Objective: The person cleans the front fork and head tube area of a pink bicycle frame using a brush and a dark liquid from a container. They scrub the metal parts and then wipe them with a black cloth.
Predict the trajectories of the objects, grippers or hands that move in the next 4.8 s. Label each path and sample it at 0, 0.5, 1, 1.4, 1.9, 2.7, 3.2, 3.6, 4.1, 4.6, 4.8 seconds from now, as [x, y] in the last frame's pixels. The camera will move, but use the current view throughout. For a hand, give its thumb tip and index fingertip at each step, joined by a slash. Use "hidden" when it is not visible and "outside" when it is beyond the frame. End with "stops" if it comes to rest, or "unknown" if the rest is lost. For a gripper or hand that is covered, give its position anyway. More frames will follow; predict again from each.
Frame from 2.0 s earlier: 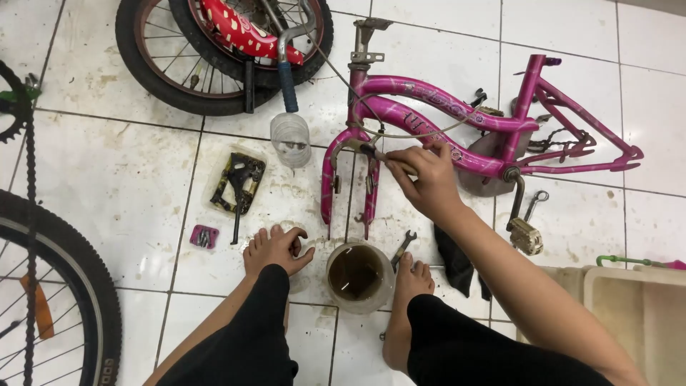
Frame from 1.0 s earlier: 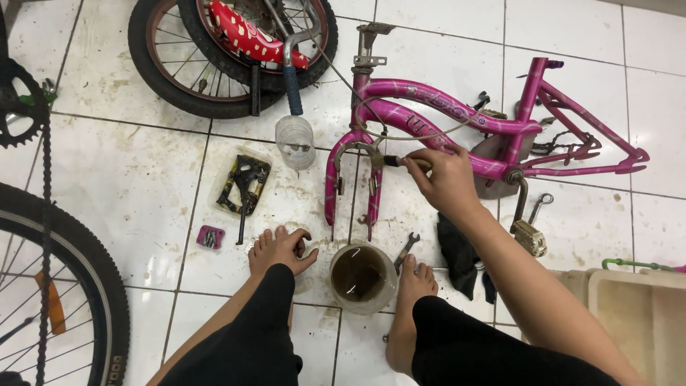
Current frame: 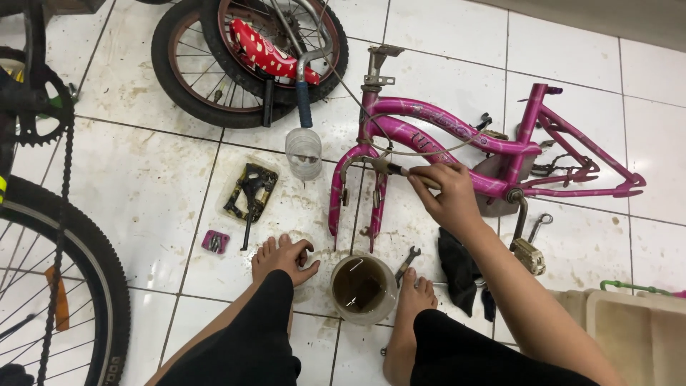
small paintbrush with wooden handle: [405, 173] [404, 168] [396, 176] [398, 174] [387, 182] [402, 164] [395, 172] [397, 170] [402, 164] [413, 163] [399, 171]
right hand: [411, 178]/[409, 172] [412, 177]/[410, 168] [402, 181]/[397, 175] [400, 182]/[398, 174] [386, 189]/[385, 181] [404, 173]/[402, 165] [398, 180]/[395, 172] [399, 178]/[398, 172] [405, 172]/[403, 164] [412, 168]/[411, 161] [400, 180]/[400, 172]

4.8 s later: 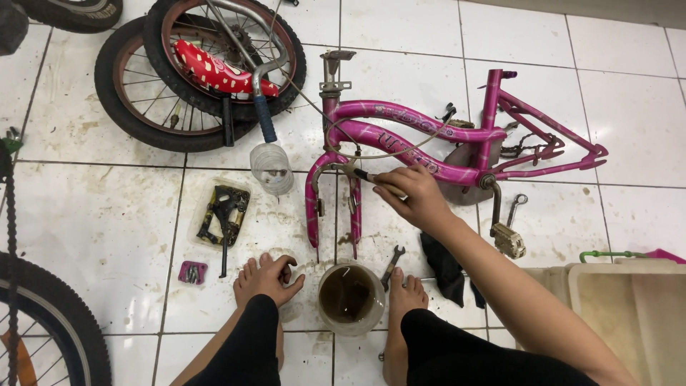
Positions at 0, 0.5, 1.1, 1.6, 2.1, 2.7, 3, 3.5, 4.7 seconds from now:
small paintbrush with wooden handle: [374, 180] [386, 171] [385, 171] [381, 189] [374, 202] [379, 195] [383, 192] [387, 211] [379, 202]
right hand: [377, 188]/[375, 181] [384, 178]/[384, 169] [388, 186]/[386, 177] [385, 197]/[383, 191] [379, 208]/[377, 202] [381, 196]/[379, 194] [385, 194]/[384, 191] [384, 206]/[386, 209] [381, 202]/[380, 201]

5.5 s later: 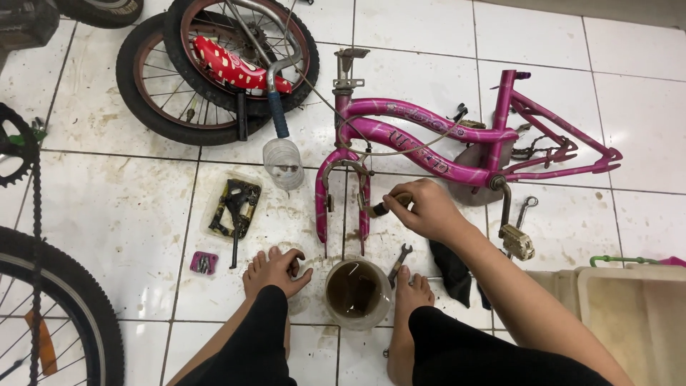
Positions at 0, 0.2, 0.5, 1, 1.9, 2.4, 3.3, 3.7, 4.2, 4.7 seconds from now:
small paintbrush with wooden handle: [388, 205] [386, 198] [387, 198] [345, 220] [342, 201] [365, 177] [386, 182] [379, 179] [398, 161] [390, 185]
right hand: [389, 200]/[391, 202] [389, 198]/[388, 195] [389, 198]/[388, 195] [344, 225]/[341, 217] [342, 208]/[341, 202] [367, 184]/[364, 177] [388, 188]/[388, 184] [382, 185]/[382, 180] [398, 170]/[397, 164] [394, 187]/[395, 186]

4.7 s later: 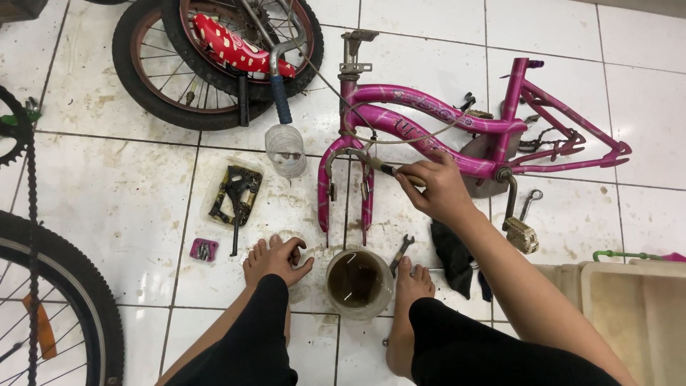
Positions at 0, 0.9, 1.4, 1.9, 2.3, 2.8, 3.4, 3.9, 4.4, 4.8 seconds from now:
small paintbrush with wooden handle: [396, 173] [403, 168] [393, 184] [389, 167] [397, 173] [381, 173] [356, 168] [399, 183] [464, 173] [440, 171]
left hand: [309, 257]/[302, 248] [309, 258]/[303, 249] [309, 256]/[302, 247] [309, 259]/[301, 248] [310, 259]/[302, 249] [310, 257]/[302, 248] [307, 253]/[298, 241] [287, 244]/[297, 251] [132, 321]/[143, 300] unknown
right hand: [400, 175]/[401, 174] [405, 168]/[404, 164] [398, 183]/[394, 179] [393, 178]/[390, 168] [399, 178]/[394, 173] [384, 182]/[379, 172] [358, 180]/[357, 172] [400, 191]/[397, 183] [482, 178]/[463, 162] [444, 182]/[431, 170]

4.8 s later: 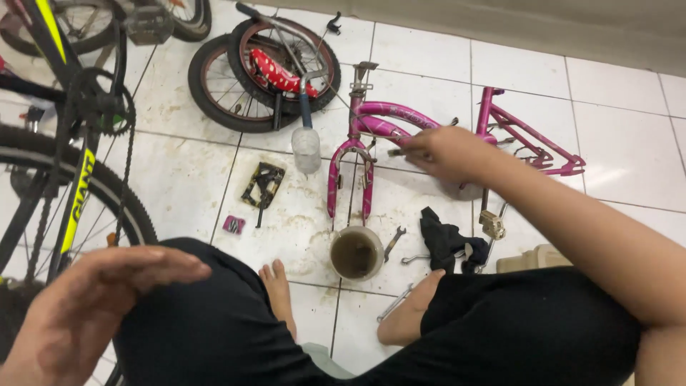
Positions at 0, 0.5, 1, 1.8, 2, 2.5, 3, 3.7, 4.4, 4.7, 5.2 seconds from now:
small paintbrush with wooden handle: [409, 152] [400, 166] [383, 171] [376, 155] [378, 151] [375, 156] [382, 167] [375, 155] [376, 141] [377, 166] [372, 157]
left hand: [60, 338]/[161, 259] [333, 182]/[339, 137] [297, 129]/[288, 107] [298, 139]/[290, 116] [295, 142]/[283, 120] [281, 141]/[273, 119] [287, 148]/[278, 126] [287, 147]/[277, 125] [288, 153]/[279, 130] [291, 154]/[281, 132] [294, 156]/[284, 133]
right hand: [411, 159]/[404, 153] [398, 179]/[401, 174] [387, 182]/[386, 177] [379, 159]/[379, 155] [381, 160]/[381, 157] [378, 162]/[380, 158] [383, 171]/[388, 169] [381, 162]/[381, 159] [381, 150]/[378, 144] [379, 173]/[380, 169] [375, 166]/[373, 161]

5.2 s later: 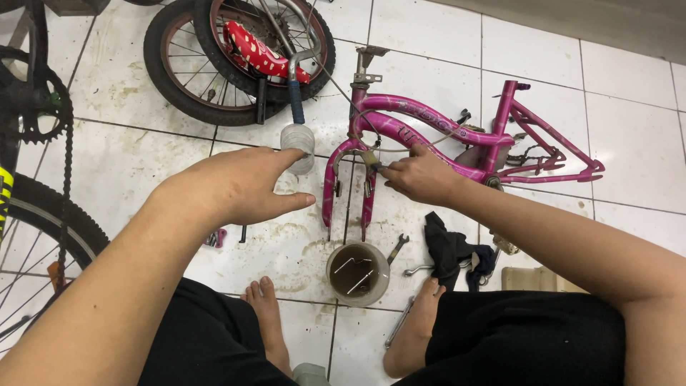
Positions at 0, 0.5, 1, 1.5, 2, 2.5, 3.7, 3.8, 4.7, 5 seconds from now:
small paintbrush with wooden handle: [384, 169] [372, 151] [360, 181] [367, 151] [389, 168] [390, 165] [398, 150] [393, 148] [377, 164] [382, 154]
left hand: [310, 197]/[292, 159] [316, 205]/[301, 165] [326, 211]/[317, 169] [317, 212]/[313, 174] [302, 210]/[298, 173] [288, 211]/[279, 172] [299, 201]/[287, 164] [301, 199]/[290, 164] [309, 204]/[301, 167] [310, 207]/[306, 168]
right hand: [387, 180]/[384, 173] [376, 163]/[370, 153] [361, 187]/[361, 181] [373, 165]/[370, 157] [394, 173]/[393, 166] [401, 176]/[398, 169] [402, 159]/[402, 156] [399, 157]/[400, 155] [385, 170]/[383, 165] [388, 157]/[389, 156]

